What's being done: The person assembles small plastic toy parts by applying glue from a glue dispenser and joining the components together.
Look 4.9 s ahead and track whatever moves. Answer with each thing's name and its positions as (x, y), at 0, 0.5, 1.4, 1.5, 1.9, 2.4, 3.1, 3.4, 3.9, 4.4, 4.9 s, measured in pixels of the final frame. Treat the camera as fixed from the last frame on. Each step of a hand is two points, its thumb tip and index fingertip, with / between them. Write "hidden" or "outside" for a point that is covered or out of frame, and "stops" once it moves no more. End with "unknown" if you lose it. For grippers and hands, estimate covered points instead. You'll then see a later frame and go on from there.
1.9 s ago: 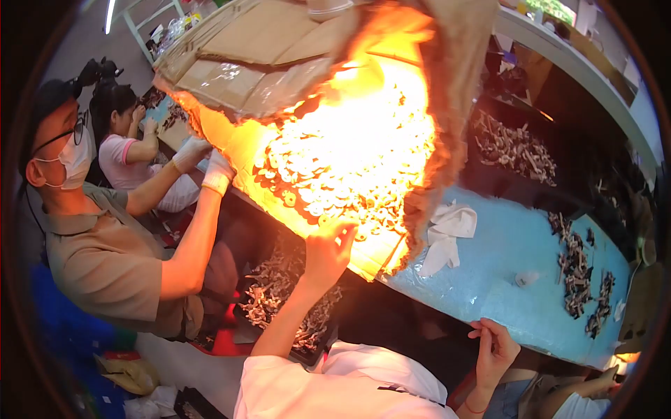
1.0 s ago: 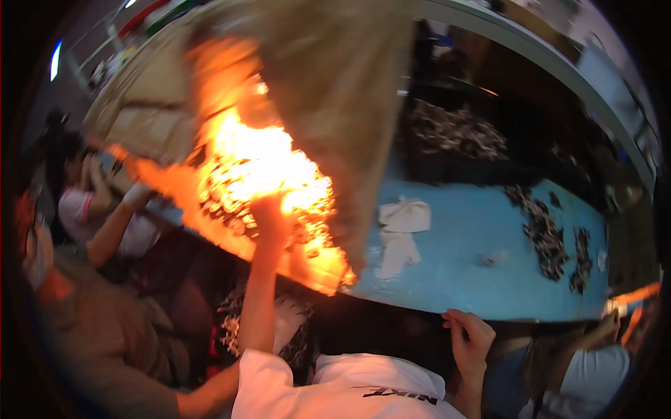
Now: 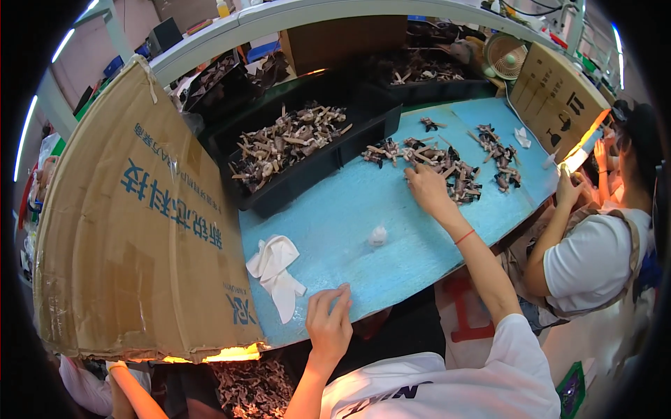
small translucent glue bottle: (377, 237) (377, 237) (418, 274) (426, 292) (416, 337) (408, 344) (417, 340) (412, 342) (416, 341) (415, 348) (411, 349)
brown toy figure with sword: hidden (395, 287) (333, 316) (337, 315) (337, 322) (336, 322) (335, 326) stops
left hand: (345, 305)/(346, 294) (388, 302)/(383, 285) (340, 320)/(330, 316) (344, 319)/(331, 315) (343, 322)/(327, 316) (342, 324)/(327, 318) (346, 326)/(327, 321) (348, 328)/(329, 322) (349, 329)/(331, 323) (348, 330)/(333, 326) (348, 331)/(334, 328)
right hand: (411, 185)/(407, 174) (407, 284)/(398, 252) (410, 285)/(413, 275) (413, 303)/(419, 289) (397, 351)/(409, 330) (392, 355)/(404, 332) (398, 354)/(410, 330) (396, 354)/(407, 332) (398, 354)/(411, 331) (396, 360)/(409, 337) (391, 361)/(405, 340)

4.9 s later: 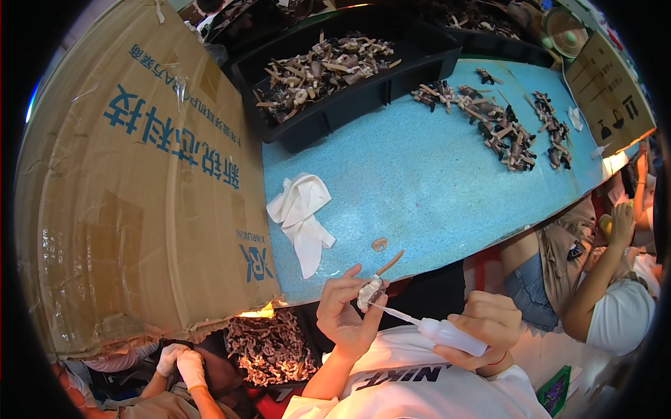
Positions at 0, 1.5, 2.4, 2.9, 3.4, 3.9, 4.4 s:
small translucent glue bottle: (456, 337) (432, 192) stops
brown toy figure with sword: (370, 293) (342, 284) (357, 286) (356, 286) (358, 283) (366, 288) (366, 289)
small tan plastic ring piece: (380, 244) hidden (380, 298) (374, 289) (376, 289) (382, 295) (381, 297)
left hand: (381, 296)/(366, 291) (351, 285)/(332, 281) (356, 292)/(345, 285) (354, 290)/(345, 283) (353, 289)/(347, 278) (363, 308)/(364, 277) (368, 303)/(361, 274)
right hand: (428, 345)/(449, 324) (387, 247)/(385, 234) (382, 297)/(373, 281) (375, 290)/(387, 271) (376, 290)/(376, 271) (383, 297)/(380, 271) (379, 301)/(378, 253)

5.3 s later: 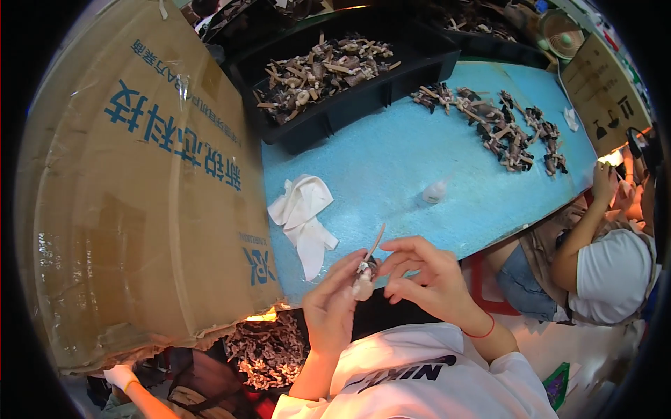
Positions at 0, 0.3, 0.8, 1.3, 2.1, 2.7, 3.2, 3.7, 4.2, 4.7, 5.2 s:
brown toy figure with sword: (365, 277) (372, 283) (377, 288) (375, 290) (383, 304) (389, 302) (391, 297) (403, 282) (405, 278) (410, 284) (392, 295)
left hand: (354, 292)/(357, 261) (336, 287)/(371, 266) (343, 284)/(371, 278) (344, 288)/(364, 294) (396, 319)/(380, 279) (388, 314)/(383, 279) (388, 310)/(386, 274) (406, 302)/(393, 269) (409, 299)/(393, 265) (414, 305)/(398, 270) (390, 306)/(389, 272)
right hand: (384, 289)/(386, 254) (380, 302)/(384, 267) (389, 309)/(388, 275) (387, 311)/(386, 278) (397, 320)/(400, 262) (398, 317)/(396, 257) (400, 308)/(403, 257) (412, 296)/(424, 242) (411, 288)/(422, 231) (414, 293)/(426, 237) (402, 307)/(409, 252)

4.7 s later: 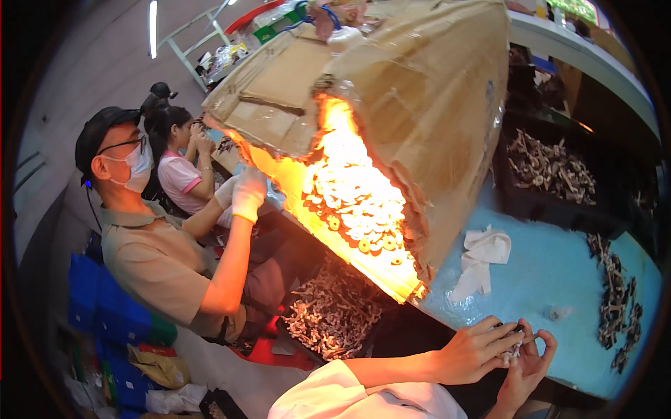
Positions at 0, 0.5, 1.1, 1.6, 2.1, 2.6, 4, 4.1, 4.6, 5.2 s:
brown toy figure with sword: (513, 349) (504, 345) (507, 354) (508, 348) (506, 343) (554, 250) hidden hidden hidden hidden
left hand: (501, 365)/(520, 332) (492, 353)/(517, 328) (503, 374)/(523, 340) (491, 332)/(518, 346) (492, 312)/(515, 330) (540, 229)/(559, 245) (394, 215)/(394, 215) (398, 202)/(393, 205) (350, 234)/(347, 228) (489, 332)/(499, 329)
right hand: (511, 356)/(541, 328) (501, 358)/(535, 325) (502, 370)/(560, 331) (502, 373)/(555, 332) (507, 373)/(550, 335) (512, 368)/(545, 338) (497, 347)/(498, 338) (492, 349)/(493, 339) (490, 351)/(495, 343) (594, 329)/(600, 320)

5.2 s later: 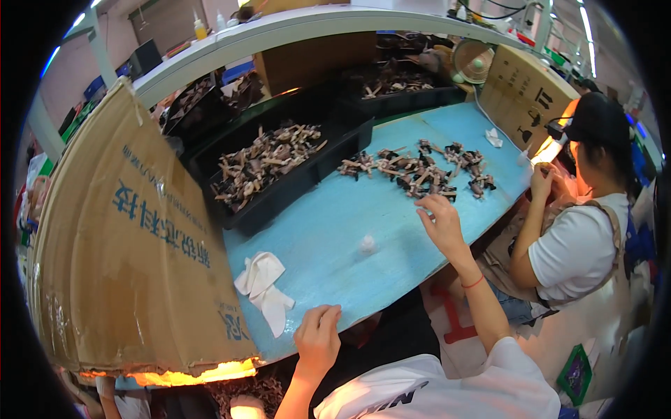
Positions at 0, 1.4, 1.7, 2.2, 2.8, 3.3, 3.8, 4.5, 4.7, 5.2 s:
small translucent glue bottle: (367, 245) (367, 245) (375, 260) (400, 328) (393, 333) (392, 335) (399, 329) (394, 333) (392, 332) (391, 339)
brown toy figure with sword: hidden (337, 315) (331, 318) (318, 323) (321, 327) stops
left hand: (333, 321)/(336, 312) (336, 322)/(336, 316) (336, 326)/(328, 320) (323, 329)/(307, 323) (326, 333)/(311, 324) (326, 331)/(311, 324) (332, 333)/(313, 327) stops
right hand: (421, 212)/(418, 203) (378, 254)/(379, 237) (374, 270)/(378, 256) (392, 343)/(397, 319) (384, 348)/(391, 324) (384, 350)/(388, 326) (390, 345)/(396, 323) (386, 350)/(395, 325) (384, 349)/(391, 324) (383, 357)/(390, 332)

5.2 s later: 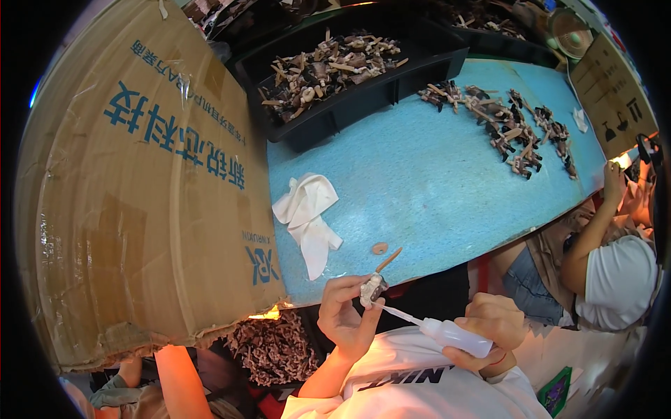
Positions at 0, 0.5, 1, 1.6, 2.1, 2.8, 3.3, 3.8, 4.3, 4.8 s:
small translucent glue bottle: (459, 337) (456, 335) (462, 328) (465, 210) (456, 194) stops
brown toy figure with sword: (372, 289) (372, 290) (371, 291) (360, 286) (350, 287) (358, 278) (366, 283) stops
small tan plastic ring piece: (380, 248) (380, 248) (380, 248) (380, 248) (380, 248) (416, 251) (398, 288) (379, 294) stops
left hand: (381, 301)/(362, 288) (379, 301)/(361, 289) (376, 302)/(361, 293) (370, 295)/(352, 287) (360, 294)/(341, 286) (359, 291)/(356, 276) (374, 290)/(357, 282) (365, 293)/(354, 288) (362, 292)/(356, 289) (359, 287)/(353, 276)
right hand: (435, 346)/(455, 323) (432, 346)/(452, 323) (439, 335)/(459, 314) (458, 222)/(465, 205) (467, 217)/(475, 200) (417, 255)/(416, 249) (409, 285)/(399, 273) (390, 295)/(386, 282) (386, 289)/(388, 282) (383, 294)/(382, 285)

